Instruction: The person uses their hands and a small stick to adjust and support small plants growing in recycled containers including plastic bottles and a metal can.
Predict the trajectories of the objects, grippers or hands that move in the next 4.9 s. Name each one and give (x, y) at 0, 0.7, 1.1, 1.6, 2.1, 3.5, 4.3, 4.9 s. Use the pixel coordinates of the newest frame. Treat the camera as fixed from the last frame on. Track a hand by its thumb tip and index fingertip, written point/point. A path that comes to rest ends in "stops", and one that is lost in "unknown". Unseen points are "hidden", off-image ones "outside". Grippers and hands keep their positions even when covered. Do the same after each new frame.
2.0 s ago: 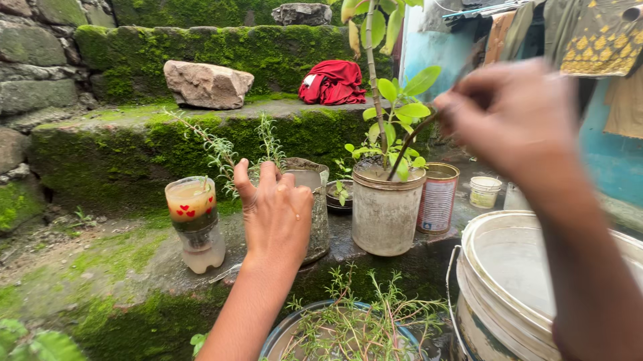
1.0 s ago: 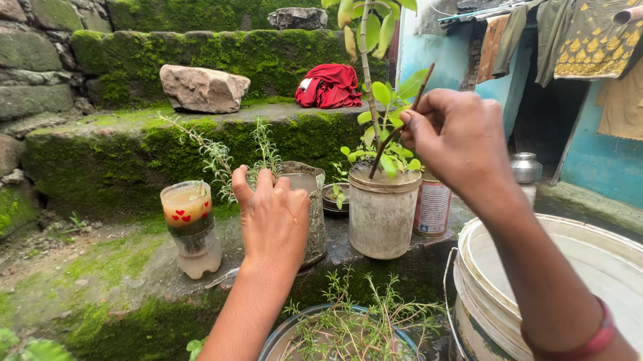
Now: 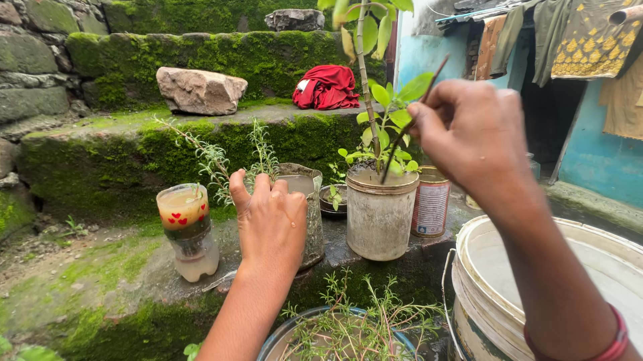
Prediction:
thin bent brown stick: (411, 120) (428, 120) (425, 123) (441, 118) (426, 127) (415, 121) (404, 131) (422, 119)
right hand: (415, 104)/(420, 113) (433, 110)/(443, 106) (432, 111)/(437, 101) (450, 104)/(454, 98) (428, 119)/(431, 114) (415, 113)/(425, 114) (402, 125)/(413, 124) (427, 108)/(439, 106)

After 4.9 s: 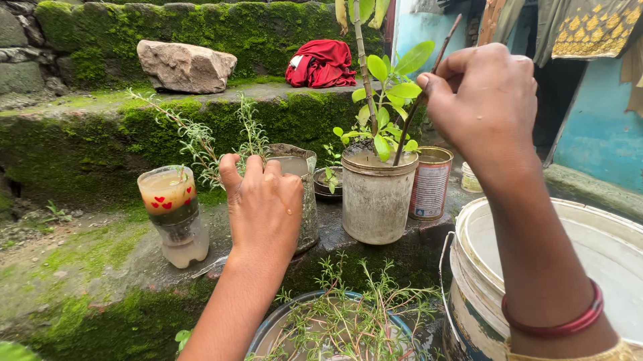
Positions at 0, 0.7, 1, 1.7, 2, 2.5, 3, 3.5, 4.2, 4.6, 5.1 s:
thin bent brown stick: (421, 94) (425, 107) (428, 100) (432, 94) (425, 91) (424, 101) (396, 93) (397, 111) (391, 108) (402, 101) (393, 110)
right hand: (427, 81)/(440, 80) (431, 91)/(436, 86) (434, 82)/(440, 78) (426, 83)/(446, 77) (420, 80)/(438, 75) (412, 99)/(427, 100) (389, 91)/(405, 97) (389, 106)/(402, 113) (386, 102)/(393, 111) (408, 86)/(410, 99) (398, 98)/(402, 105)

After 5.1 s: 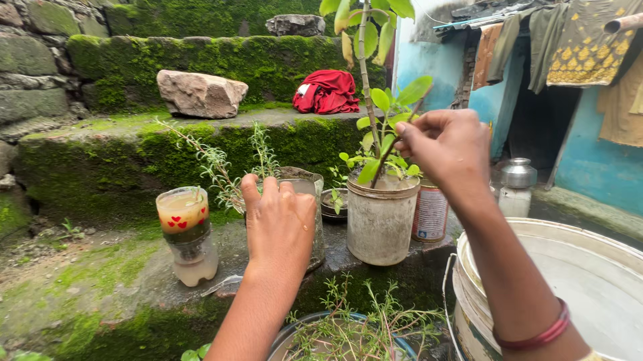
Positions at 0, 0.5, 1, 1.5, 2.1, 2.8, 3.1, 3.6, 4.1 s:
thin bent brown stick: (399, 136) (410, 126) (404, 139) (422, 128) (417, 139) (423, 130) (418, 129) (423, 127) (422, 133)
right hand: (404, 126)/(407, 132) (414, 110)/(417, 116) (411, 131)/(409, 136) (427, 118)/(430, 117) (420, 125)/(421, 122) (413, 130)/(430, 127) (411, 130)/(424, 127) (416, 127)/(432, 127) (416, 133)/(427, 133)

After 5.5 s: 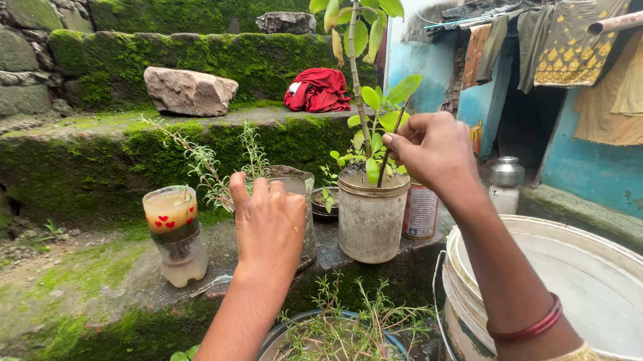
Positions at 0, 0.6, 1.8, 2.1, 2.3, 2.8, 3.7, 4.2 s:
thin bent brown stick: (392, 138) (386, 141) (392, 142) (400, 145) (406, 140) (407, 144) (404, 136) (398, 135)
right hand: (386, 136)/(396, 142) (387, 130)/(396, 133) (392, 132)/(402, 130) (402, 137)/(407, 137) (414, 127)/(417, 124) (410, 135)/(415, 133) (400, 128)/(410, 129) (404, 120)/(408, 123)

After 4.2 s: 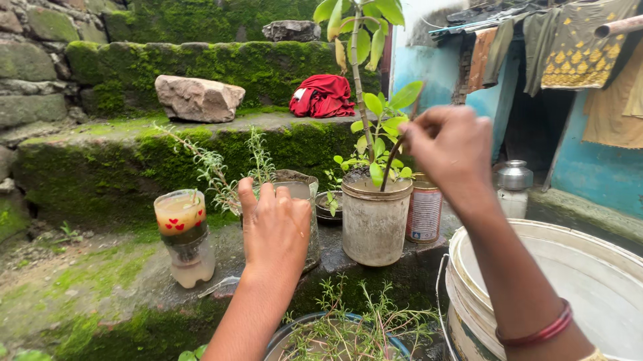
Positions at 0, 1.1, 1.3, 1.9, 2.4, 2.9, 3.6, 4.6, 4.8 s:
thin bent brown stick: (401, 139) (402, 137) (404, 138) (388, 145) (398, 134) (393, 146) (404, 149) (403, 148) (400, 131)
right hand: (406, 124)/(410, 127) (406, 121)/(413, 120) (409, 122)/(416, 119) (385, 140)/(395, 139) (404, 119)/(407, 125) (387, 142)/(397, 146) (401, 140)/(407, 139) (397, 144)/(411, 145) (397, 126)/(410, 127)

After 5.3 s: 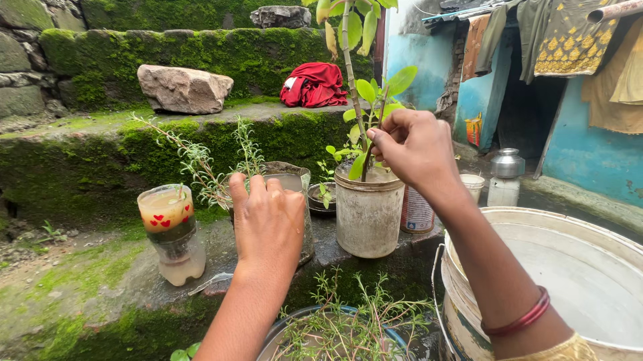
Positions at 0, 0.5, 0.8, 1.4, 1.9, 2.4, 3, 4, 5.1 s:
thin bent brown stick: (376, 134) (379, 126) (378, 128) (376, 130) (395, 131) (395, 139) (409, 122) (395, 129) (381, 132)
right hand: (372, 129)/(379, 137) (383, 115)/(386, 125) (379, 121)/(381, 129) (376, 121)/(380, 129) (401, 115)/(403, 120) (398, 126)/(404, 122) (408, 115)/(421, 116) (385, 131)/(402, 135) (380, 121)/(388, 130)

